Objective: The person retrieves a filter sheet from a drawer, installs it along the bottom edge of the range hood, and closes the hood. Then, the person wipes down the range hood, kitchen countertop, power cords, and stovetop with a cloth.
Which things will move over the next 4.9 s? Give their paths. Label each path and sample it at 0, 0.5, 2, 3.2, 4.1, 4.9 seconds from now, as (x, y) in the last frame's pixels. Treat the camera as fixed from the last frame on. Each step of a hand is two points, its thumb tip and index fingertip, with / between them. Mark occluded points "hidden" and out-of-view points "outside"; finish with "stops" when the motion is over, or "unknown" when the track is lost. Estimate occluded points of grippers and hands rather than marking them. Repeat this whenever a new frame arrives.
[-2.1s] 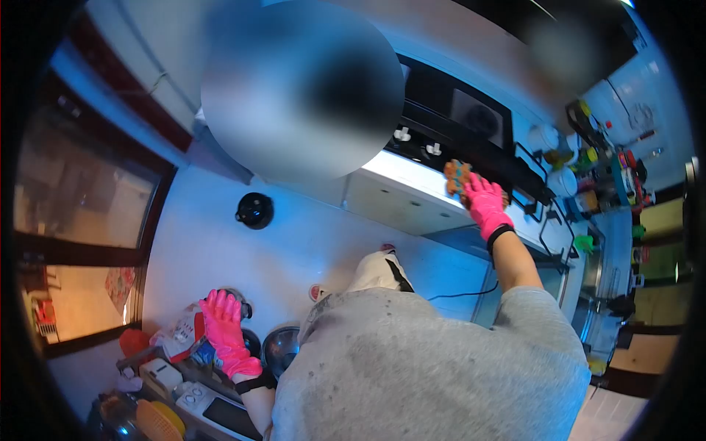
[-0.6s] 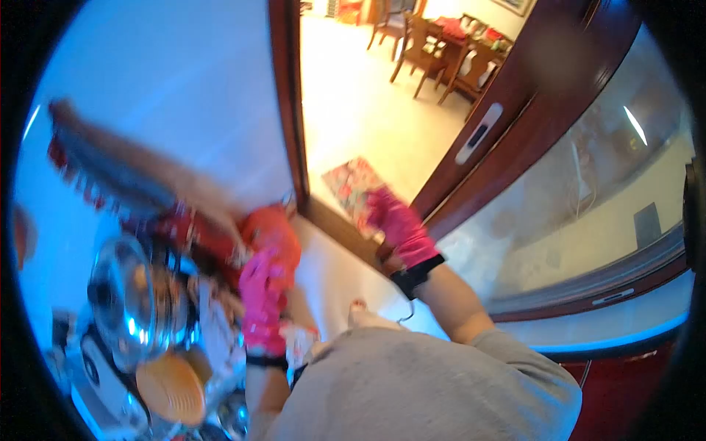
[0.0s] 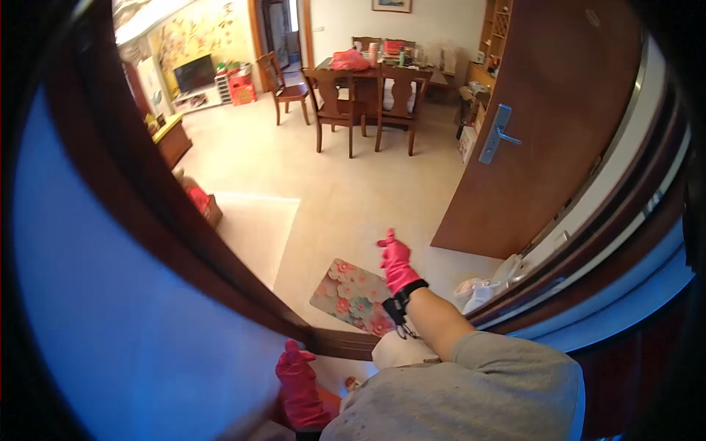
wooden drawer: hidden hidden hidden hidden (474, 62) (472, 78)
left hand: (288, 342)/(307, 355) (273, 185)/(278, 188) (459, 67)/(461, 71) (442, 59)/(442, 61) (472, 66)/(472, 68) (470, 79)/(469, 80)
right hand: (389, 226)/(376, 241) (428, 165)/(415, 171) (480, 81)/(473, 83) (455, 47)/(451, 48) (491, 71)/(488, 72) (488, 66)/(487, 69)

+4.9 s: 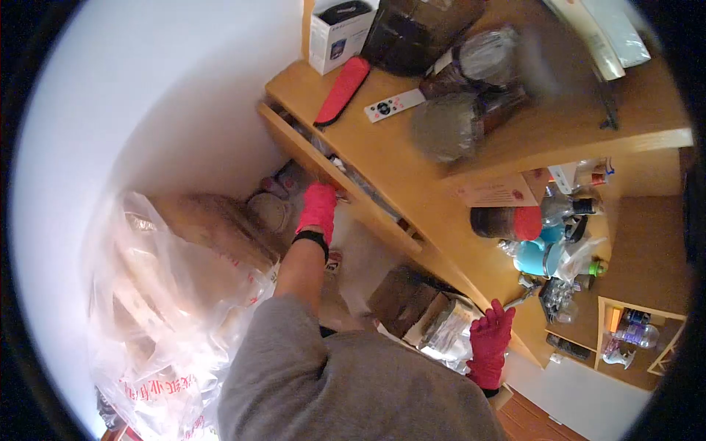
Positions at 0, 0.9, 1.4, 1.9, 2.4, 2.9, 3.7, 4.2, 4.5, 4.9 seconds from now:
long white filter sheet: hidden (360, 182) (351, 180) (338, 267) (384, 220) (511, 177) (560, 338) (510, 425) outside (508, 440)
wooden drawer: (336, 179) (312, 207) stops
bundle of white filter sheets: hidden (390, 226) (390, 226) (390, 226) (390, 226) (389, 235) (389, 214) (364, 209) (389, 230) (396, 228)
left hand: (330, 187)/(327, 188) (280, 258)/(274, 250) (320, 263)/(318, 249) (320, 256)/(347, 248) (370, 237)/(348, 219) (376, 208)/(368, 196) (391, 226)/(389, 209) (403, 194)/(398, 180) (394, 236)/(383, 208) (409, 242)/(401, 218)
right hand: (513, 307)/(494, 299) (369, 260)/(380, 242) (349, 199)/(356, 183) (329, 300)/(313, 290) (395, 208)/(393, 194) (651, 303)/(674, 275) unknown

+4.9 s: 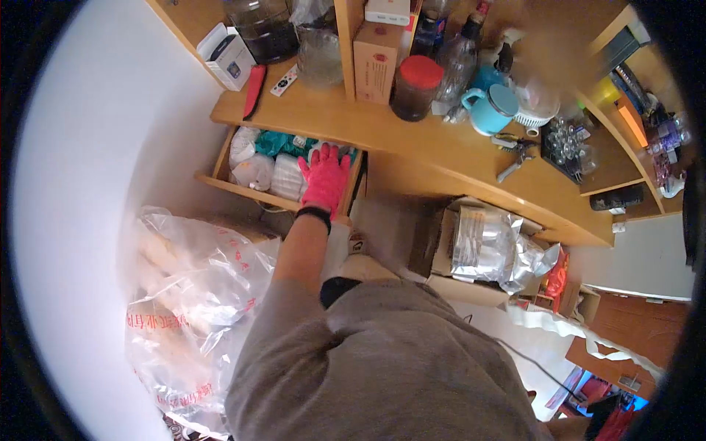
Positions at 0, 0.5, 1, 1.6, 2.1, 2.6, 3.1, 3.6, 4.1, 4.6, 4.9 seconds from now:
long white filter sheet: (582, 333) (560, 369) (562, 366) (615, 369) (610, 383) (614, 388) (616, 392) (612, 389) (610, 390) (605, 418) (609, 416)
wooden drawer: (285, 173) (284, 176) (297, 154) hidden hidden hidden hidden hidden hidden hidden hidden
left hand: (346, 156)/(333, 143) (304, 197)/(276, 197) (318, 144)/(318, 143) (479, 225)/(480, 221) (587, 390)/(589, 379) unknown

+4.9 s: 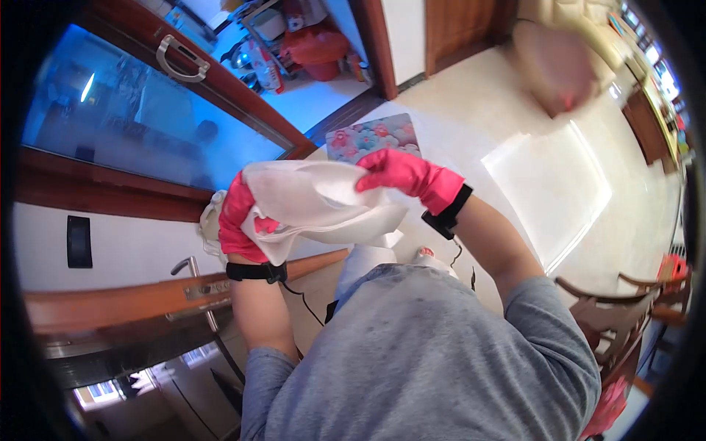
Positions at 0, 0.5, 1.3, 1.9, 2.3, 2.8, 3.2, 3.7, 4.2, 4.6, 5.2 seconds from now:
long white filter sheet: (314, 201) (271, 46) (236, 20) (199, 53) (165, 65) (142, 77) (140, 68) (126, 77) (124, 88) (121, 90) (132, 93)
left hand: (254, 196)/(268, 178) (230, 48)/(235, 48) (217, 17)/(218, 20) (189, 43)/(187, 47) (156, 49)/(156, 55) (132, 63)/(132, 67) (136, 76)/(139, 80) (121, 87)/(123, 90) (123, 105)/(122, 111) (120, 106)/(120, 111) (128, 116)/(127, 118)
right hand: (361, 190)/(351, 181) (335, 31)/(329, 25) (246, 10)/(242, 4) (204, 47)/(201, 49) (187, 62)/(180, 64) (163, 73)/(161, 76) (148, 44)/(144, 47) (129, 51)/(127, 53) (126, 70)/(124, 72) (124, 71)/(122, 74) (134, 75)/(132, 79)

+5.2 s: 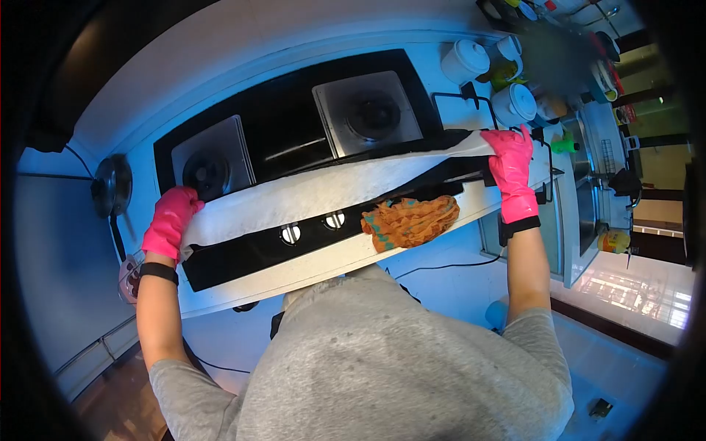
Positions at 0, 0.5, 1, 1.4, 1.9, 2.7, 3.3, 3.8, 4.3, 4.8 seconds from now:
long white filter sheet: (336, 187) (336, 185) (349, 180) (374, 176) (388, 175) (389, 170) (387, 168) (391, 168) (386, 169) (326, 181)
left hand: (199, 206)/(193, 200) (203, 202)/(198, 194) (324, 199)/(330, 188) (311, 223)/(333, 211) (332, 198)/(328, 189) (331, 193)/(321, 181) (326, 187)/(322, 170) (352, 208)/(344, 194) (349, 210)/(343, 197) (329, 215)/(321, 194)
right hand: (497, 150)/(486, 129) (493, 172)/(482, 140) (464, 173)/(465, 160) (506, 144)/(495, 131) (502, 154)/(501, 149) (499, 135)/(488, 125) (479, 161)/(487, 146) (458, 142)/(490, 140) (456, 134)/(486, 133) (437, 142)/(458, 123)

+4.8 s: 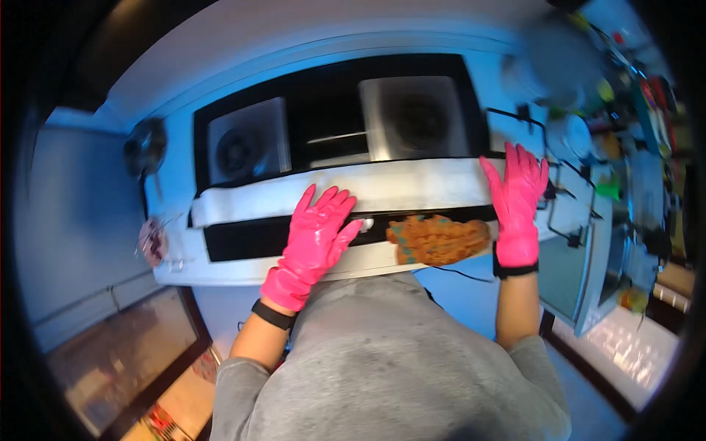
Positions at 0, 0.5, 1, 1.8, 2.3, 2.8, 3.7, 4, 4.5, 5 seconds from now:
long white filter sheet: (359, 185) (287, 201) (267, 202) (240, 218) (232, 215) (252, 198) (277, 193) (281, 196) (273, 199) (242, 209)
left hand: (354, 221)/(350, 198) (250, 206)/(234, 194) (209, 219)/(203, 207) (201, 227)/(199, 221) (199, 237)/(189, 226) (198, 243)/(193, 234) (190, 220)/(182, 220) (190, 222)/(183, 220) (199, 237)/(192, 235) (200, 226)/(197, 227)
right hand: (483, 164)/(508, 149) (327, 232)/(323, 190) (306, 228)/(314, 208) (216, 206)/(219, 201) (210, 186)/(205, 176) (218, 212)/(206, 203) (228, 206)/(213, 201) (222, 216)/(209, 202) (192, 188)/(182, 191) (189, 197)/(188, 189)

